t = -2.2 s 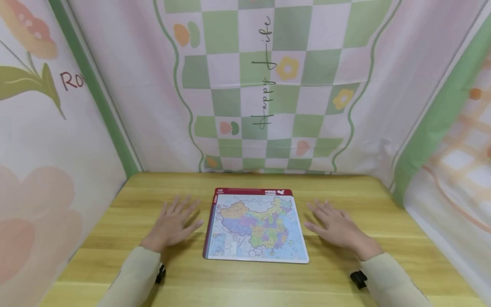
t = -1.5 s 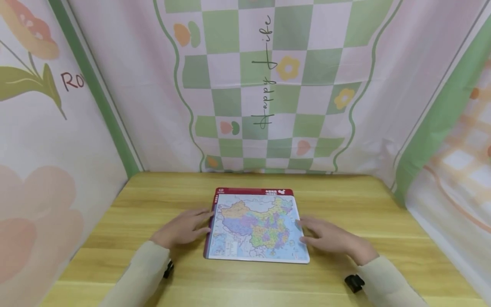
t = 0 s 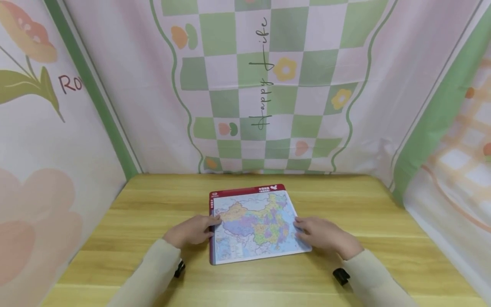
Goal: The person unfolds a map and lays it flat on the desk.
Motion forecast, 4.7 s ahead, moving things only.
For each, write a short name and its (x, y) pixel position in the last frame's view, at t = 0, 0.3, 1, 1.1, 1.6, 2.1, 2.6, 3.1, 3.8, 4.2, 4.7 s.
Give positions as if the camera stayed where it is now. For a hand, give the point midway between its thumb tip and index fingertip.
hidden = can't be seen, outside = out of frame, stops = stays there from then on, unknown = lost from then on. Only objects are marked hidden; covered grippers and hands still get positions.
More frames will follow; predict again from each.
left hand: (230, 228) (230, 231) (234, 237) (235, 239) (239, 244) (239, 242) (226, 226) (222, 219) (224, 219) (223, 221) (224, 227)
right hand: (305, 230) (304, 226) (301, 216) (300, 214) (297, 211) (298, 211) (304, 219) (311, 226) (310, 226) (309, 224) (307, 217)

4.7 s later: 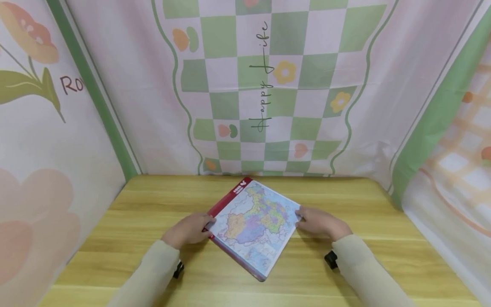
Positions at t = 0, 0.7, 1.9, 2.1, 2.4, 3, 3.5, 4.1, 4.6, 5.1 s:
left hand: (224, 227) (228, 236) (233, 242) (233, 237) (232, 229) (235, 217) (235, 216) (234, 221) stops
right hand: (306, 217) (303, 210) (301, 205) (302, 209) (303, 217) (302, 229) (302, 231) unknown

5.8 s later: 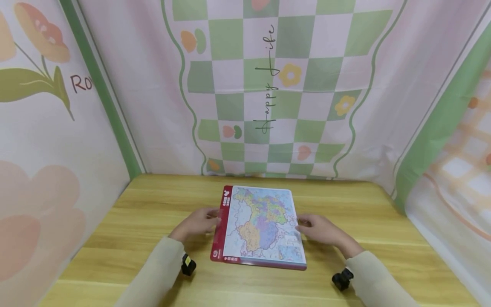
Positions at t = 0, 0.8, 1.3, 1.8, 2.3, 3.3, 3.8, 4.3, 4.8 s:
left hand: (232, 214) (231, 213) (231, 211) (230, 211) (231, 213) (226, 212) (220, 213) (214, 214) (207, 213)
right hand: (306, 222) (304, 220) (304, 220) (304, 220) (302, 218) (306, 217) (308, 215) (312, 214) (318, 212)

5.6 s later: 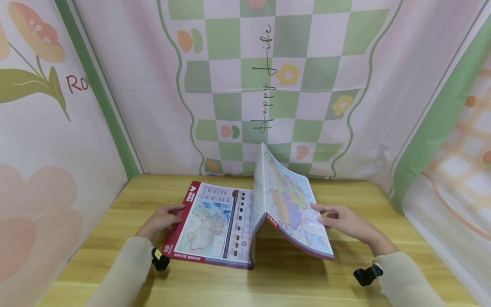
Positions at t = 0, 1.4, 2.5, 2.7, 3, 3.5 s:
left hand: (193, 212) (166, 209) (148, 204) (148, 203) (149, 205) (151, 211)
right hand: (325, 211) (344, 217) (360, 223) stops

